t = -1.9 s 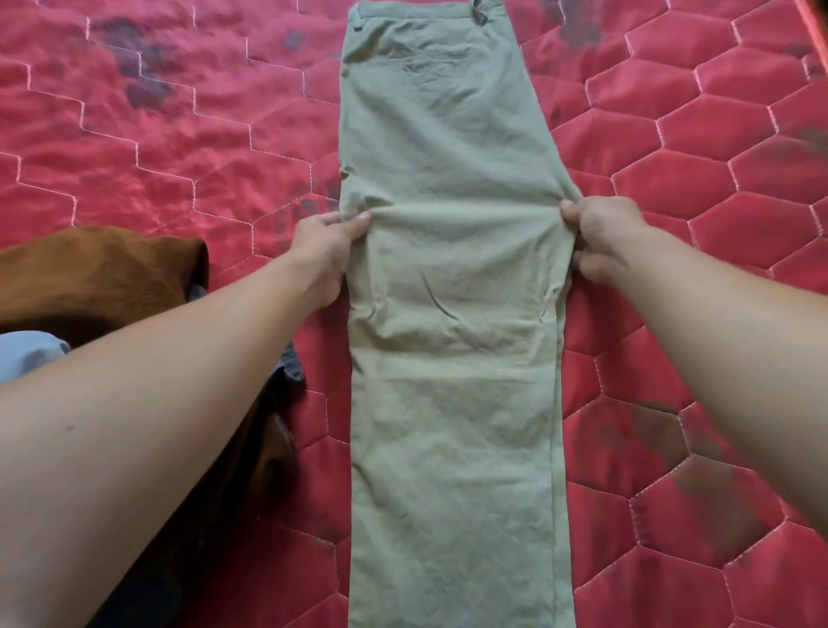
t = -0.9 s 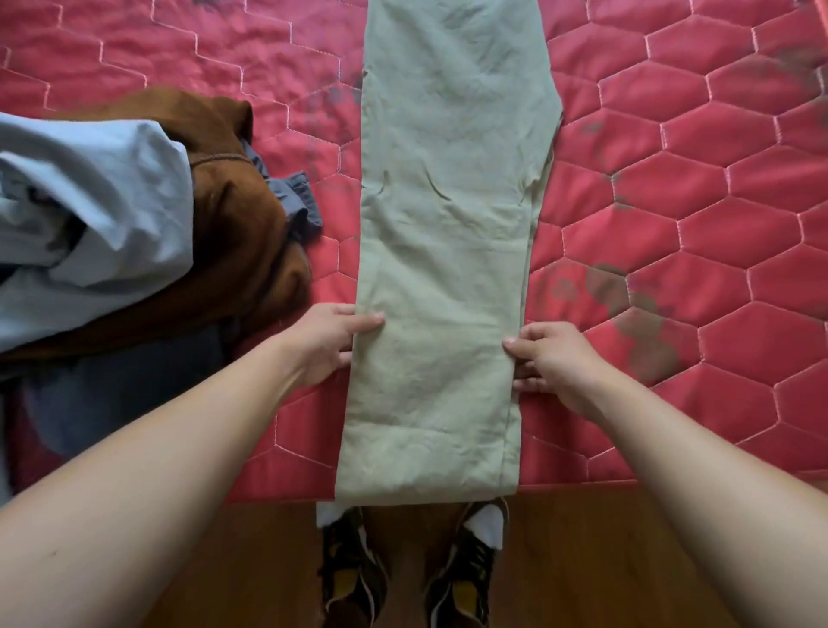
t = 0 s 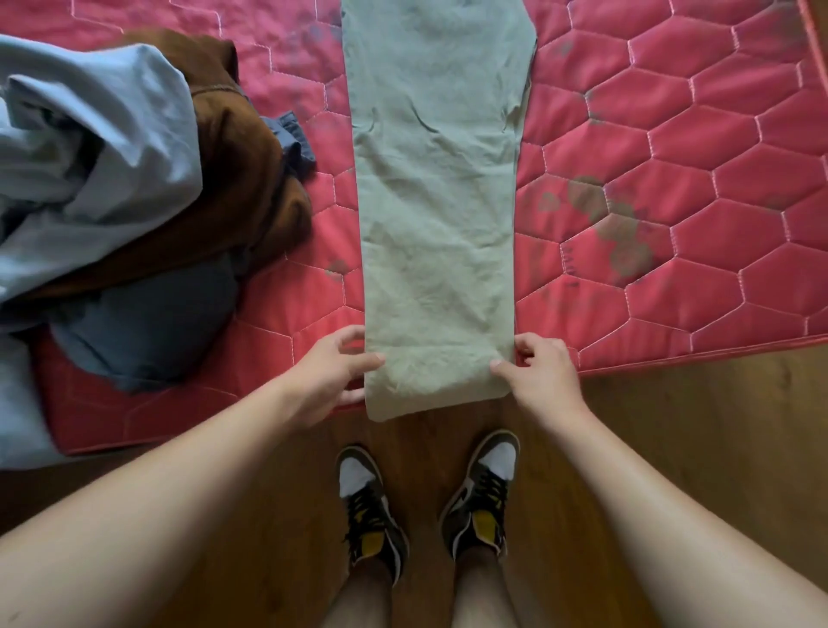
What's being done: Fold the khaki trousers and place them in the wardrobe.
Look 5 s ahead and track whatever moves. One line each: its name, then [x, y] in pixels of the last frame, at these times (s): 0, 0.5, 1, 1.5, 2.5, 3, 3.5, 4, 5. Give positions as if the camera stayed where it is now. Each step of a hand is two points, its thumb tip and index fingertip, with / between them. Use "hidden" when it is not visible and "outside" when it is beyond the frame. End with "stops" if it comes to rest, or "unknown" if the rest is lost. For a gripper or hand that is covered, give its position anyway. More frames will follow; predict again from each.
khaki trousers: [437, 175] [433, 209] [443, 246] [458, 191] [431, 87] [437, 110] [436, 123] [434, 124] [440, 95]
left hand: [385, 359]/[386, 336] [388, 446]/[382, 396] [382, 521]/[376, 435] [361, 421]/[374, 369] [376, 231]/[358, 193] [373, 286]/[341, 243] [404, 254]/[387, 212] [408, 151]/[387, 120] outside
right hand: [489, 360]/[499, 348] [482, 434]/[489, 405] [516, 502]/[521, 456] [530, 400]/[523, 384] [478, 234]/[482, 227] [485, 276]/[505, 247] [438, 247]/[454, 207] [430, 152]/[448, 108] outside

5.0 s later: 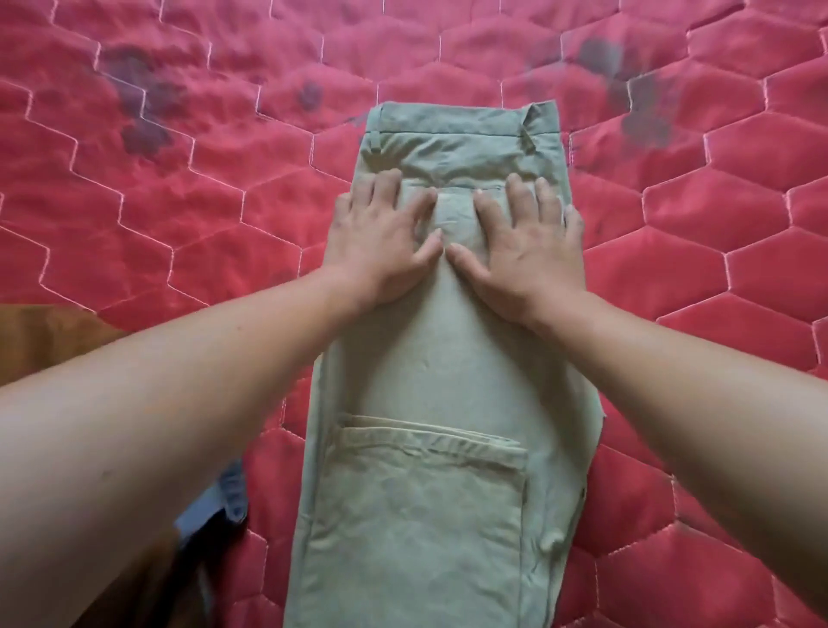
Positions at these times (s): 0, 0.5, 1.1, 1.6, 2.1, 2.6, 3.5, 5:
khaki trousers: [453, 388] [451, 385] [439, 435] [437, 398] [445, 375] [448, 360] [443, 406] [452, 359]
left hand: [438, 230]/[429, 188] [440, 201]/[432, 144] [357, 446]/[357, 426] [349, 205]/[353, 164] [419, 263]/[403, 195] [392, 522]/[387, 445] [374, 258]/[381, 226] [430, 199]/[412, 141]
right hand: [455, 240]/[482, 193] [453, 199]/[476, 146] [463, 464]/[491, 443] [509, 218]/[508, 177] [435, 273]/[468, 211] [421, 543]/[453, 463] [491, 277]/[482, 245] [454, 200]/[490, 154]

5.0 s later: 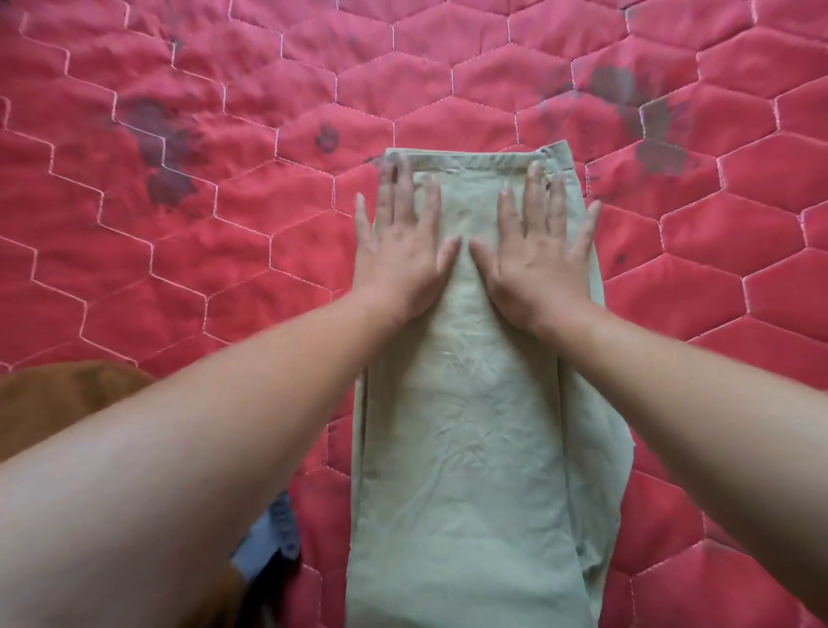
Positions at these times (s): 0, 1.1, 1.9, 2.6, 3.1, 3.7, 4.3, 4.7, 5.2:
khaki trousers: [481, 395] [480, 419] [493, 368] [493, 273] [485, 254] [475, 263] [479, 265] [478, 269] [496, 406]
left hand: [453, 241]/[431, 183] [380, 602]/[383, 554] [369, 400]/[368, 375] [398, 193]/[391, 196] [400, 182]/[378, 185] [452, 217]/[445, 165] [443, 284]/[429, 224] [437, 220]/[414, 159] [452, 349]/[422, 278]
right hand: [477, 241]/[508, 192] [525, 612]/[543, 559] [581, 510]/[560, 437] [592, 206]/[584, 232] [572, 191]/[592, 200] [484, 231]/[512, 176] [488, 307]/[512, 243] [499, 233]/[524, 175] [485, 347]/[495, 258]

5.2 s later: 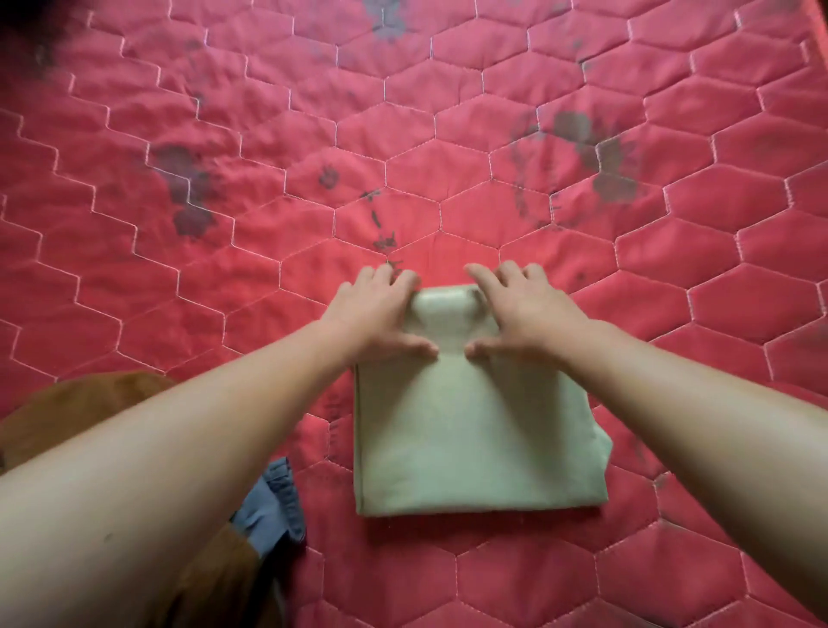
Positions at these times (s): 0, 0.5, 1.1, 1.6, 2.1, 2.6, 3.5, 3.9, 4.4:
khaki trousers: [476, 404] [482, 494] [506, 325] [484, 366] [482, 357] [482, 358] [498, 405] hidden hidden
left hand: [436, 355]/[411, 294] [413, 399]/[421, 375] [402, 315]/[413, 292] [407, 486]/[415, 462] [449, 416]/[446, 357] [455, 335]/[447, 279] [394, 404]/[378, 328] unknown
right hand: [465, 353]/[474, 276] [546, 420]/[546, 403] [608, 314]/[624, 286] [515, 507]/[521, 458] [472, 420]/[493, 358] [486, 340]/[504, 287] [598, 432]/[573, 377] unknown

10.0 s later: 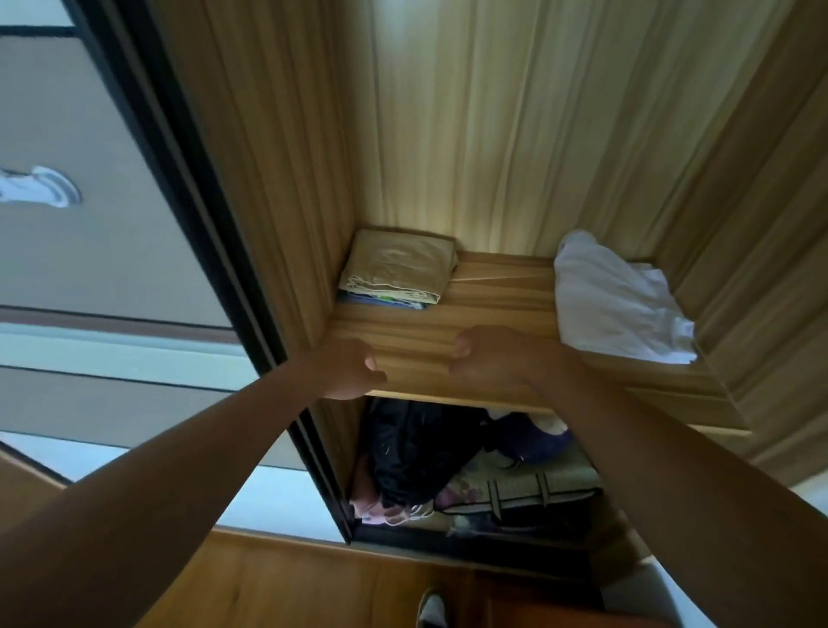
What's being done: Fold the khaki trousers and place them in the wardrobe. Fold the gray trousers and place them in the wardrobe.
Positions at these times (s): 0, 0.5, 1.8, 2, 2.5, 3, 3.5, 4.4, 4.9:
left hand: [388, 374]/[374, 373] [112, 550]/[105, 556] unknown
right hand: [443, 369]/[453, 351] [220, 498]/[252, 478] unknown

